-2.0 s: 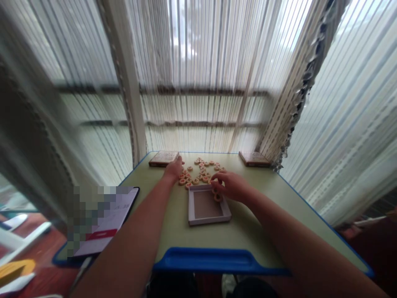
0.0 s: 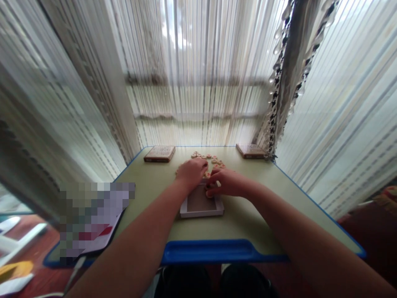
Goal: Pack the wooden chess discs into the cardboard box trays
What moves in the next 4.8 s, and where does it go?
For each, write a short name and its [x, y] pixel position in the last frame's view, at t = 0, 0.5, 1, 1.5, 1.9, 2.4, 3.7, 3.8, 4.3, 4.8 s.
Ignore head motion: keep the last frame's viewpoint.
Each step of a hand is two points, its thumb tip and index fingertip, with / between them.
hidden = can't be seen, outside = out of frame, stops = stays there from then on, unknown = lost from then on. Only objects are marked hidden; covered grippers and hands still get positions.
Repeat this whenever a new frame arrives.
right hand: [210, 197]/[207, 191] [213, 193]/[211, 188] [214, 185]/[211, 186] [217, 181]/[214, 183] [215, 188]/[210, 189] [215, 189]/[214, 190] [215, 202]/[212, 199] [216, 201]/[212, 198] [217, 199]/[214, 197] [213, 167]/[212, 167]

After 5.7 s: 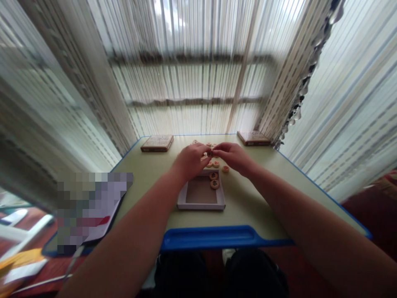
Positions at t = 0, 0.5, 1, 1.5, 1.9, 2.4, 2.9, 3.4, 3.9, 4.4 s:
round wooden chess disc: [209, 154] [207, 165] [212, 173] stops
left hand: [211, 158]/[212, 153] [210, 169]/[210, 165] [213, 178]/[212, 173] [215, 179]/[214, 174] [201, 156]/[201, 155] [186, 152]/[189, 152] [182, 152]/[186, 147] [188, 155]/[194, 152] [193, 156]/[197, 155] [179, 159]/[184, 157]
right hand: [213, 152]/[211, 152] [218, 150]/[213, 152] [215, 155]/[213, 158] [213, 158]/[215, 165] [226, 146]/[222, 148] [218, 157]/[216, 159] [220, 153]/[220, 146] [219, 155]/[214, 152] [219, 156]/[215, 156] [219, 157]/[216, 157]

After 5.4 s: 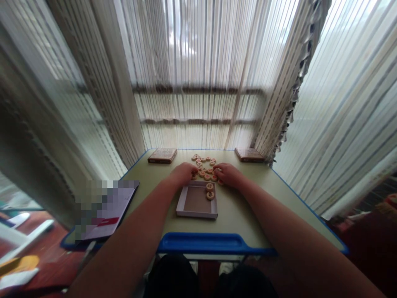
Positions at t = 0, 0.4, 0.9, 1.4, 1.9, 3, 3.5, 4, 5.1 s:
left hand: [192, 174]/[200, 172] [200, 169]/[202, 168] [197, 159]/[195, 167] [194, 158]/[191, 168] [194, 160]/[191, 165] unknown

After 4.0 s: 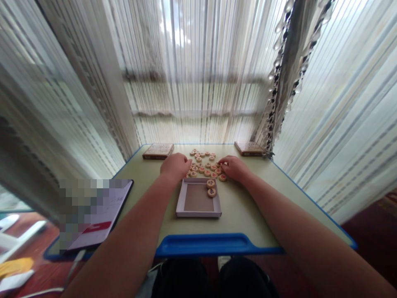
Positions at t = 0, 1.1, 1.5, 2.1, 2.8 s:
round wooden chess disc: hidden hidden [203, 152] [206, 169] [208, 193]
left hand: [192, 160]/[186, 166] [184, 156]/[184, 158] [183, 154]/[184, 158] [182, 154]/[184, 158] [192, 156]/[193, 158]
right hand: [223, 164]/[218, 164] [215, 165]/[212, 163] [202, 154]/[200, 151] [206, 173]/[205, 167] [212, 196]/[211, 193]

